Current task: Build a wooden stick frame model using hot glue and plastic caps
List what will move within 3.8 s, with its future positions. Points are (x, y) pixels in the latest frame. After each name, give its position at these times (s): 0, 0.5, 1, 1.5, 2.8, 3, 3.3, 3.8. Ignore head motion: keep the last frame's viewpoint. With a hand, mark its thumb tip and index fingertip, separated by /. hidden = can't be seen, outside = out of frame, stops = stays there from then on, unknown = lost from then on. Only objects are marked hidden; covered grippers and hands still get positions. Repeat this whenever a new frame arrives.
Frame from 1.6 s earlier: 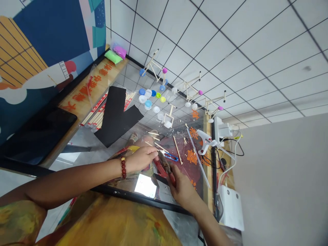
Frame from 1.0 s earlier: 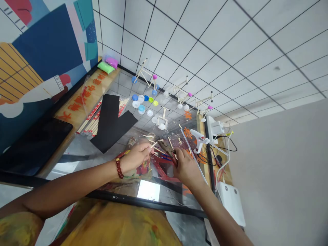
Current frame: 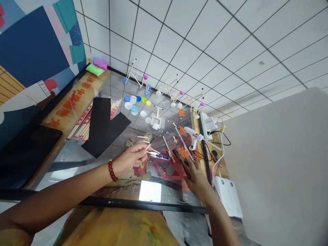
red-handled pliers: (182, 165) (162, 166) (162, 169) (175, 161) (178, 154) (181, 160) stops
pair of short wooden sticks: (147, 148) (150, 153) (148, 154) (144, 146) (143, 155) (140, 147) (138, 140) (141, 146)
left hand: (149, 150)/(152, 151) (150, 153)/(154, 157) (150, 153)/(153, 158) (147, 145)/(150, 149) (147, 148)/(149, 149) (144, 142)/(143, 143) (140, 137)/(143, 137) (144, 145)/(147, 144)
right hand: (186, 175)/(183, 158) (165, 175)/(163, 157) (163, 177)/(160, 161) (174, 169)/(175, 157) (175, 159)/(176, 154) (146, 159)/(145, 161) (141, 152)/(140, 154) (140, 157)/(141, 155)

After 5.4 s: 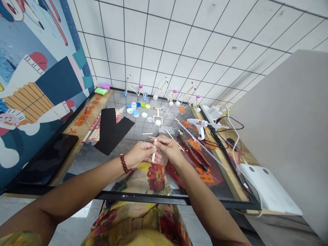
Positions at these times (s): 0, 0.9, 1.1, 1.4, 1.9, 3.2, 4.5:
pair of short wooden sticks: (154, 152) (157, 147) (151, 141) (148, 141) (153, 151) (146, 142) (152, 153)
left hand: (161, 149)/(159, 153) (156, 141)/(158, 144) (153, 140)/(155, 141) (153, 138)/(153, 139) (160, 149)/(159, 152) (151, 135)/(151, 135) (160, 148)/(158, 152)
right hand: (153, 142)/(151, 141) (159, 148)/(154, 147) (152, 154)/(147, 153) (150, 151)/(149, 142) (157, 142)/(151, 140) (154, 149)/(150, 139) (154, 141)/(155, 144)

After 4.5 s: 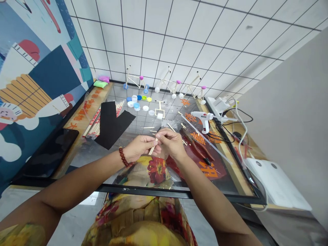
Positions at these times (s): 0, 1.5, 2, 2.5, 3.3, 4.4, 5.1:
red-handled pliers: (196, 148) (177, 145) (158, 134) (160, 136) (163, 135) (168, 136) (168, 137)
pair of short wooden sticks: (153, 147) (152, 143) (149, 136) (151, 137) (152, 137) (155, 153) (156, 153)
left hand: (161, 142)/(160, 146) (158, 139)/(159, 138) (151, 132)/(151, 130) (154, 134)/(153, 131) (156, 135)/(153, 134) (165, 150)/(164, 154) (165, 151)/(163, 153)
right hand: (156, 135)/(156, 138) (173, 158)/(174, 155) (154, 145)/(154, 143) (155, 146)/(157, 148) (158, 145)/(158, 145) (161, 146)/(162, 146) (161, 146)/(161, 142)

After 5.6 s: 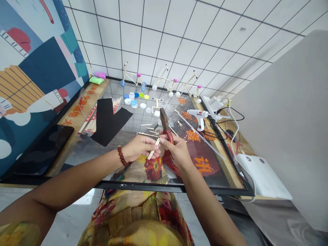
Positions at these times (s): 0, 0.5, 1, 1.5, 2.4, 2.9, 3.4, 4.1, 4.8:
red-handled pliers: (168, 132) (165, 133) (165, 132) (167, 132) (167, 132) (166, 131) (160, 135) stops
pair of short wooden sticks: (154, 149) (153, 151) (153, 151) (154, 149) (154, 150) (156, 143) (143, 122) stops
left hand: (162, 147)/(159, 149) (162, 147)/(160, 150) (163, 147)/(160, 151) (163, 147)/(160, 150) (163, 147)/(160, 149) (162, 143)/(158, 148) (148, 123)/(150, 123) (145, 124)/(148, 127) (143, 126)/(145, 128)
right hand: (160, 140)/(160, 138) (158, 142)/(158, 140) (159, 141)/(159, 140) (160, 139)/(160, 140) (159, 141)/(159, 139) (159, 139)/(159, 139) (159, 147)/(156, 142) stops

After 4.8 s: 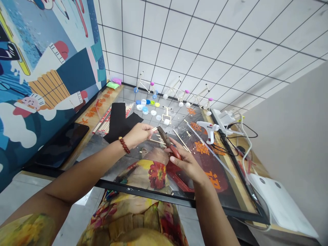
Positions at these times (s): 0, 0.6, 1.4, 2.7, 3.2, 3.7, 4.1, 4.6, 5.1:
red-handled pliers: (170, 145) (170, 146) (169, 147) (170, 149) (172, 148) (176, 146) (173, 144) (174, 147) (175, 148)
left hand: (155, 132)/(157, 135) (155, 133)/(157, 135) (155, 134)/(157, 136) (157, 132)/(153, 139) (158, 133)/(158, 139) (160, 123)/(163, 130) (160, 128)/(159, 135) (159, 130)/(159, 139) (158, 131)/(159, 139)
right hand: (170, 157)/(165, 150) (168, 157)/(166, 155) (168, 157)/(170, 160) (171, 154)/(172, 158) (180, 151)/(177, 154) (176, 155)/(171, 151) (173, 156)/(167, 151) (174, 156)/(173, 157) (177, 157)/(176, 150)

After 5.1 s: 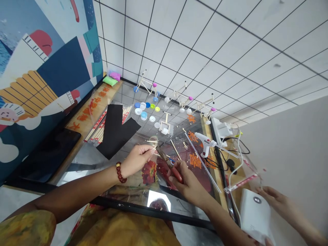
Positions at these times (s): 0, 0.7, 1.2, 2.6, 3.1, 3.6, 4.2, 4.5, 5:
red-handled pliers: (170, 166) (168, 167) (169, 166) (168, 167) (177, 170) (185, 162) (195, 167) (194, 167) (203, 169)
pair of short wooden sticks: (153, 149) (153, 150) (154, 149) (152, 152) (155, 150) (150, 153) (161, 153) (165, 148) (163, 156)
left hand: (155, 150)/(155, 158) (156, 152)/(153, 159) (157, 149)/(154, 158) (157, 155)/(154, 159) (159, 151)/(159, 158) (157, 149)/(160, 151) (165, 155)/(163, 158) (171, 149)/(168, 152) (168, 152)/(167, 150)
right hand: (171, 177)/(171, 168) (170, 176)/(167, 171) (169, 179)/(166, 157) (174, 172)/(171, 163) (176, 186)/(168, 173) (184, 172)/(187, 159) (190, 172)/(196, 162) (191, 172)/(194, 162) (164, 169)/(173, 152)

